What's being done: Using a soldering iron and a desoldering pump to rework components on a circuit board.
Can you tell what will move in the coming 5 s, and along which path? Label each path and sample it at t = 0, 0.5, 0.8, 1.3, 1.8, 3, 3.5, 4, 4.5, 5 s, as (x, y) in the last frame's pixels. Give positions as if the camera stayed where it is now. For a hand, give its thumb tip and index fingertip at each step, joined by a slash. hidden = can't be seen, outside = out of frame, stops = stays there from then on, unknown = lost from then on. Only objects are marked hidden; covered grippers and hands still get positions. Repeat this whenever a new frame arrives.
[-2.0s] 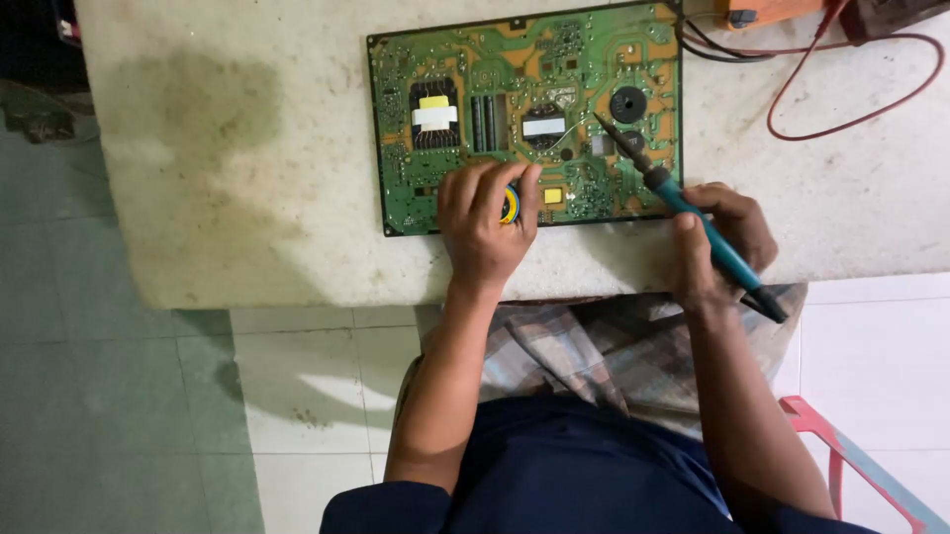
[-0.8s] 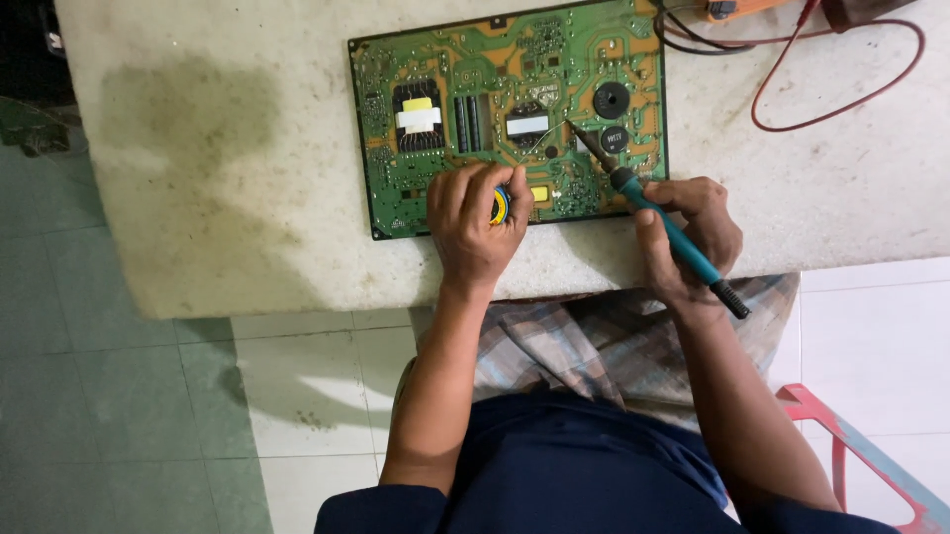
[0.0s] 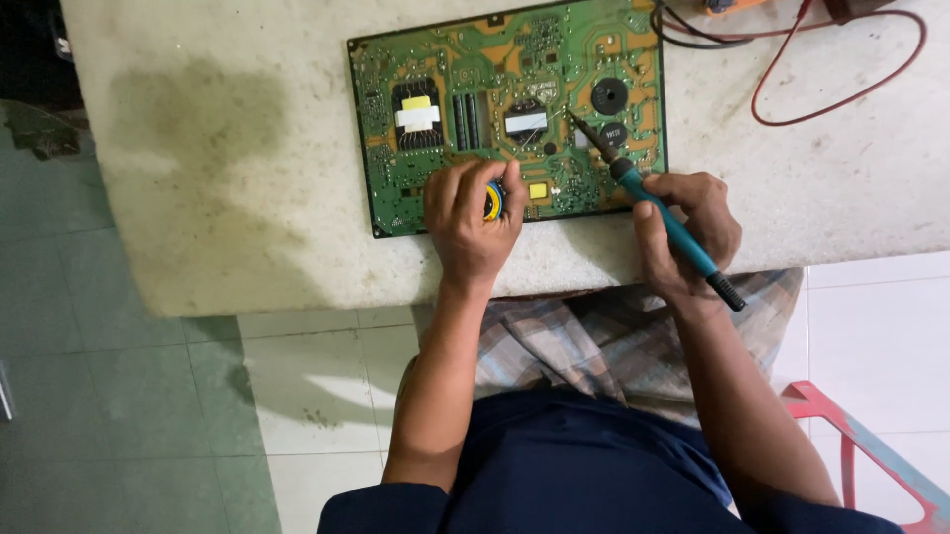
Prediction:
teal soldering iron: (655, 208) (650, 208) (650, 207) (651, 207) (647, 204) (635, 206) (633, 201) stops
right hand: (648, 202)/(651, 183) (638, 199)/(644, 180) (636, 199)/(643, 181) (639, 198)/(644, 179) (634, 199)/(638, 181) (619, 204)/(625, 182) (615, 203)/(622, 179) stops

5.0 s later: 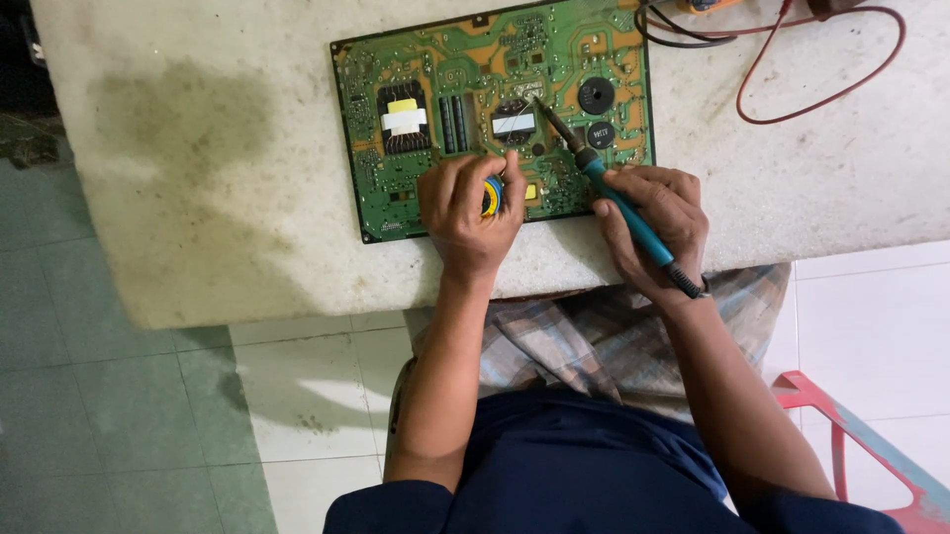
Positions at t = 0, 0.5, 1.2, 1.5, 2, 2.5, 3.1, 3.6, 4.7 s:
teal soldering iron: (617, 197) (631, 200) (630, 200) (632, 204) (632, 206) (654, 218) (647, 216) (645, 215) (646, 229)
left hand: (507, 155)/(504, 165) (519, 154)/(513, 163) (520, 152)/(513, 158) (521, 155)/(514, 161) (521, 154)/(514, 160) (530, 161)/(523, 167) (533, 161)/(525, 166) (533, 161)/(526, 168) (533, 165)/(527, 174)
right hand: (602, 202)/(607, 175) (617, 201)/(623, 177) (617, 204)/(621, 181) (620, 204)/(624, 183) (620, 207)/(622, 186) (646, 215)/(651, 196) (638, 210)/(640, 192) (635, 211)/(638, 195) (639, 233)/(638, 212)

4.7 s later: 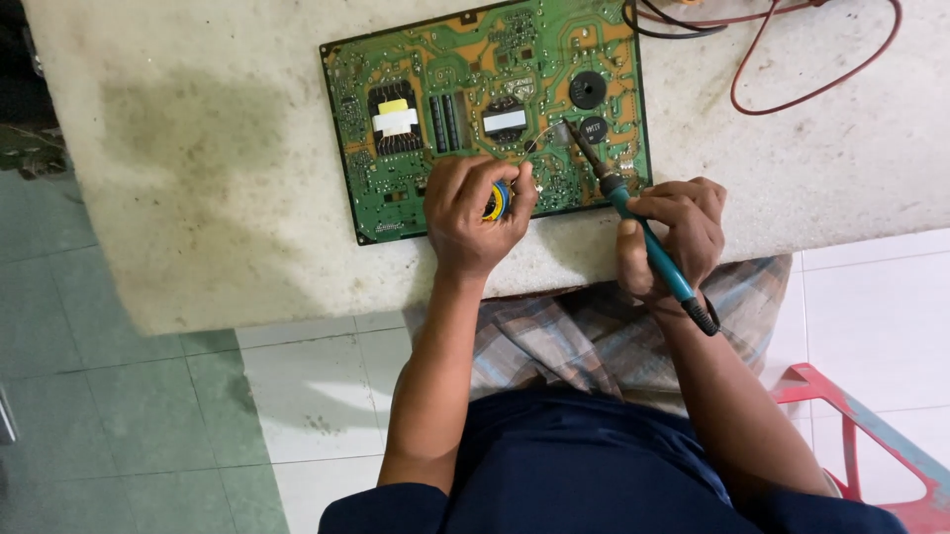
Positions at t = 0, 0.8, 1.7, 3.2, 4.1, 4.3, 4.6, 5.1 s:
teal soldering iron: (638, 224) (645, 221) (650, 229) (683, 220) (693, 241) (692, 241) (692, 242) (682, 241)
yellow and blue solder spool: (496, 200) (501, 195) (502, 200) (529, 200) (532, 210) (532, 210) (533, 210) (521, 215)
left hand: (522, 162)/(516, 172) (530, 160)/(519, 164) (536, 165)/(523, 170) (560, 160)/(551, 167) (566, 177)/(554, 185) (565, 177)/(554, 188) (566, 179)/(556, 188) (548, 181)/(541, 194)
right hand: (631, 228)/(630, 207) (636, 218)/(640, 197) (642, 223)/(644, 205) (682, 213)/(684, 201) (697, 236)/(692, 222) (696, 236)/(688, 224) (693, 235)/(687, 223) (680, 236)/(672, 225)

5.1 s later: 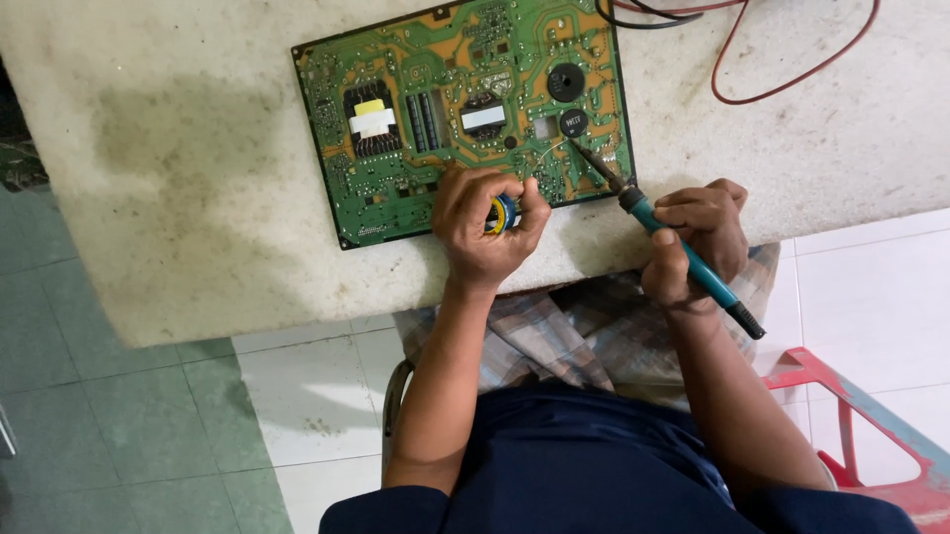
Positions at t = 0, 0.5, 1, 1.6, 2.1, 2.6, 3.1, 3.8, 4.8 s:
teal soldering iron: (663, 236) (662, 235) (666, 240) (664, 239) (681, 214) (651, 207) (665, 202) (686, 193) (718, 202)
yellow and blue solder spool: (500, 215) (500, 213) (495, 216) (495, 213) (490, 211) (525, 263) (516, 257) hidden (493, 215)
left hand: (526, 179)/(519, 193) (525, 178)/(519, 192) (518, 185)/(513, 198) (518, 181)/(514, 195) (517, 173)/(508, 186) (568, 250)/(552, 242) (562, 242)/(548, 238) (571, 214)/(564, 199) (521, 178)/(512, 177)
right hand: (661, 231)/(653, 219) (660, 228)/(652, 216) (665, 234)/(654, 223) (657, 230)/(648, 221) (683, 205)/(681, 189) (632, 217)/(632, 227) (651, 255)/(652, 227) (671, 212)/(675, 223) (729, 230)/(708, 194)

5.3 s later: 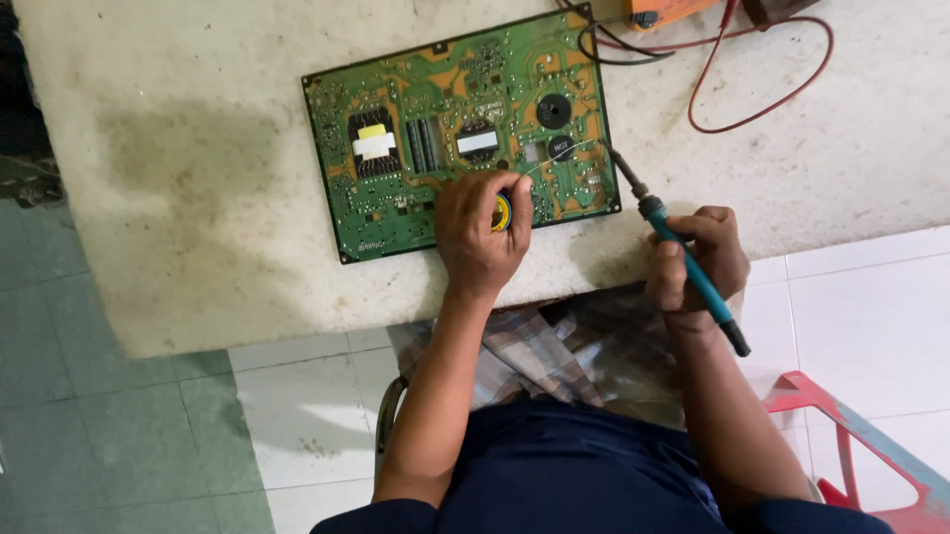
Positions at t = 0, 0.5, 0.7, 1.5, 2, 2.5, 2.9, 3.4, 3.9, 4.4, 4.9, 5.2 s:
teal soldering iron: (675, 246) (663, 247) (661, 250) (661, 253) (664, 253) (658, 252) (657, 249) (653, 246) (653, 243) (654, 234) stops
right hand: (673, 240)/(677, 225) (657, 247)/(657, 222) (649, 248)/(651, 228) (655, 258)/(653, 231) (659, 256)/(655, 230) (652, 256)/(648, 228) (652, 255)/(650, 226) (644, 248)/(642, 223) (646, 247)/(647, 219) (649, 238)/(644, 210) (655, 229)/(649, 203) (643, 224)/(641, 203)

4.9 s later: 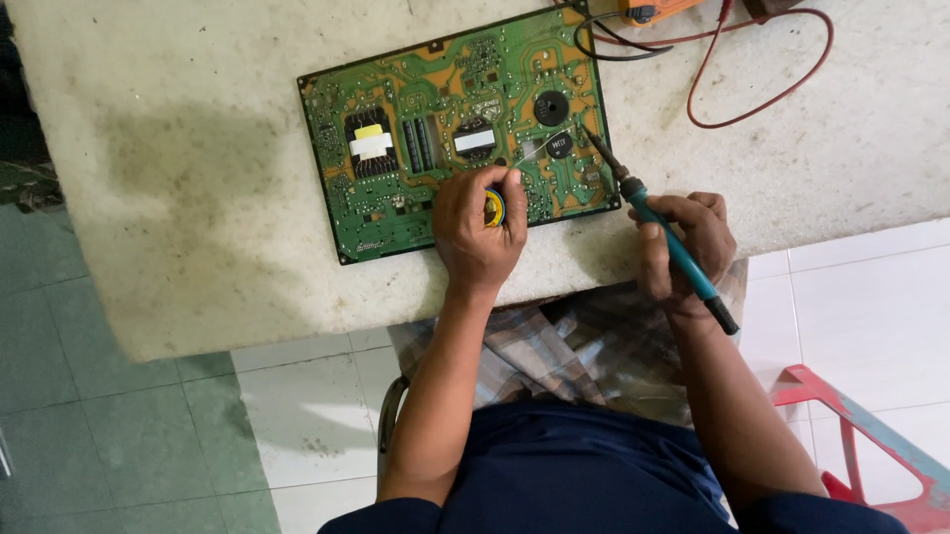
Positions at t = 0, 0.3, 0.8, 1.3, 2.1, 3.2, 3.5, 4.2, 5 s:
teal soldering iron: (658, 227) (650, 226) (648, 227) (669, 229) (674, 224) (558, 347) (550, 366) (683, 231) (669, 239)
yellow and blue solder spool: (493, 206) (494, 205) (494, 205) (346, 42) (331, 40) stops
black and silver desoldering pump: hidden hidden hidden outside outside outside (299, 524) (408, 250) (431, 231)
left hand: (515, 171)/(509, 174) (516, 169)/(510, 172) (517, 170)/(511, 173) (363, 13)/(357, 19) outside outside/(353, 532) outside/(344, 509) (415, 241)/(398, 229) (429, 227)/(418, 213)
right hand: (653, 226)/(646, 200) (641, 221)/(638, 200) (641, 223)/(639, 201) (668, 223)/(671, 202) (672, 232)/(679, 206) (517, 375)/(535, 382) (532, 394)/(535, 411) (686, 258)/(662, 218) (667, 234)/(659, 213)

